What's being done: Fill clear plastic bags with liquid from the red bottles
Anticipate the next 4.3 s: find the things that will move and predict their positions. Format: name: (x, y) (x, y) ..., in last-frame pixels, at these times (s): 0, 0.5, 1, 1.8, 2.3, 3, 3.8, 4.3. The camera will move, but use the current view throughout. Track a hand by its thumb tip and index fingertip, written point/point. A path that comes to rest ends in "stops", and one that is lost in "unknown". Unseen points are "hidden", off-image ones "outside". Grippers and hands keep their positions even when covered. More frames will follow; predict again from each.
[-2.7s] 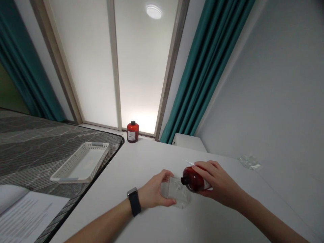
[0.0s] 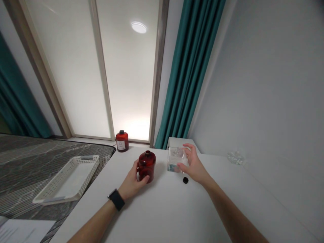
red bottle with white label: (147, 167) (146, 168) (146, 170) (148, 175) (147, 174) (150, 170) (155, 167) (157, 165)
clear square plastic container: (177, 159) (176, 149) (166, 180) (167, 180) stops
left hand: (148, 176)/(145, 158) (148, 177)/(144, 158) (148, 180)/(144, 159) (152, 184)/(149, 164) (152, 185)/(146, 164) (147, 181)/(152, 161) (148, 172)/(160, 160) (151, 169)/(163, 160)
right hand: (176, 164)/(183, 148) (175, 155)/(180, 138) (166, 188)/(170, 167) (167, 188)/(172, 170) (167, 187)/(172, 173) (168, 190)/(170, 172) stops

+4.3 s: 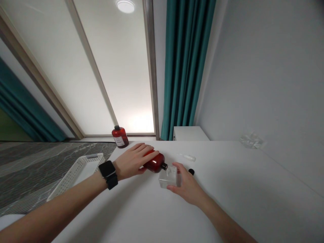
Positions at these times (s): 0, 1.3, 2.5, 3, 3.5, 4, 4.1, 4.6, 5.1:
left hand: (147, 165)/(160, 154) (147, 160)/(164, 152) (148, 159)/(164, 152) (148, 159)/(165, 153) (148, 157)/(165, 153) (149, 157)/(165, 153) stops

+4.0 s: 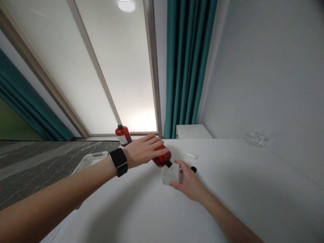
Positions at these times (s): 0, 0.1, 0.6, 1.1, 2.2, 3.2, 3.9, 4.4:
red bottle with white label: (160, 154) (160, 154) (160, 154) (161, 154) (159, 156) (151, 158) (149, 161) (151, 162)
left hand: (152, 154)/(168, 150) (152, 154)/(168, 150) (152, 153)/(168, 150) (152, 152)/(169, 151) (151, 160)/(167, 149) (153, 165)/(148, 146) (153, 169)/(145, 151) (154, 168)/(146, 151)
right hand: (172, 183)/(174, 162) (171, 183)/(174, 162) (171, 183)/(174, 162) (171, 184)/(174, 162) (171, 184)/(174, 161) (173, 183)/(175, 161) (174, 186)/(174, 161) (194, 175)/(192, 164)

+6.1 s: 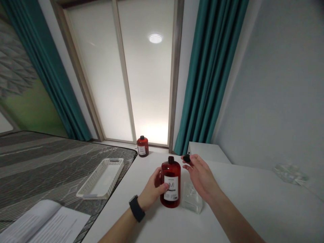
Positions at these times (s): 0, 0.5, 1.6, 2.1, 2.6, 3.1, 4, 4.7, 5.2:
red bottle with white label: (171, 184) (175, 189) (175, 192) (175, 191) (173, 181) (172, 181) (173, 181) (170, 178) (171, 180)
black bottle cap: (187, 159) (183, 162) (183, 168) (185, 170) (186, 172) (185, 175) (185, 176) (183, 175) (171, 157)
left hand: (169, 185)/(170, 168) (174, 196)/(174, 171) (173, 194)/(179, 175) (176, 197)/(176, 174) (176, 196)/(172, 171) (175, 193)/(171, 171) (175, 194)/(172, 173) (170, 185)/(169, 170) (170, 179)/(168, 166)
right hand: (190, 154)/(190, 159) (184, 161)/(185, 162) (187, 169)/(183, 168) (186, 171)/(181, 164) (185, 175)/(180, 169) (185, 178)/(183, 176) (185, 181)/(182, 175) (183, 179)/(180, 176) (176, 176)/(177, 158)

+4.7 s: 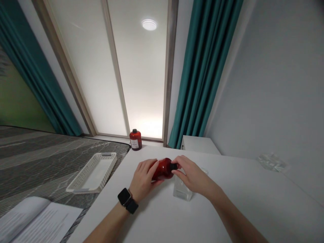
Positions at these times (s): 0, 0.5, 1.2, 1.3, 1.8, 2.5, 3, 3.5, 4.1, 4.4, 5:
red bottle with white label: (162, 170) (162, 173) (166, 170) (166, 170) (167, 171) (162, 170) (152, 152) (144, 143) stops
black bottle cap: (174, 167) (162, 150) (166, 147) (166, 147) (167, 148) (167, 149) (154, 140) (146, 135) stops
left hand: (162, 177)/(161, 163) (161, 171)/(160, 159) (164, 189)/(159, 157) (164, 189)/(159, 157) (165, 190)/(160, 158) (156, 174)/(159, 156) (143, 167)/(145, 156) (143, 171)/(145, 160) (145, 173)/(148, 162) (145, 174)/(149, 164) (145, 175)/(150, 165)
right hand: (174, 171)/(172, 168) (167, 168)/(169, 151) (169, 162)/(172, 151) (170, 161)/(172, 151) (169, 161)/(173, 153) (164, 165)/(169, 149) (153, 155)/(155, 139) (146, 146)/(147, 135) (145, 150)/(147, 138) (146, 151)/(146, 140) (149, 149)/(151, 138)

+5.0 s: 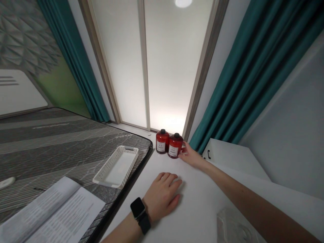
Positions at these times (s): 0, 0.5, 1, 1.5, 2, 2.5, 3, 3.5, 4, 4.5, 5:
clear square plastic container: (237, 227) (237, 227) (237, 227) (230, 225) (228, 224) (230, 225) (229, 224) (230, 226) (234, 232) stops
small white nozzle with tube: hidden hidden hidden (291, 226) (281, 229) (311, 237) outside outside outside outside outside
left hand: (178, 196)/(184, 184) (181, 200)/(190, 191) outside/(229, 206) outside/(244, 219) outside/(236, 217) outside/(236, 215) outside/(235, 214) outside/(236, 217) outside/(240, 222) outside/(242, 220) outside/(242, 222)
right hand: (178, 155)/(180, 141) (198, 177)/(192, 170) (258, 213)/(242, 197) (291, 232)/(281, 217) (274, 228)/(270, 222) (308, 228)/(296, 228) (313, 228)/(293, 230) outside outside/(296, 234) outside/(267, 221) outside/(265, 218)

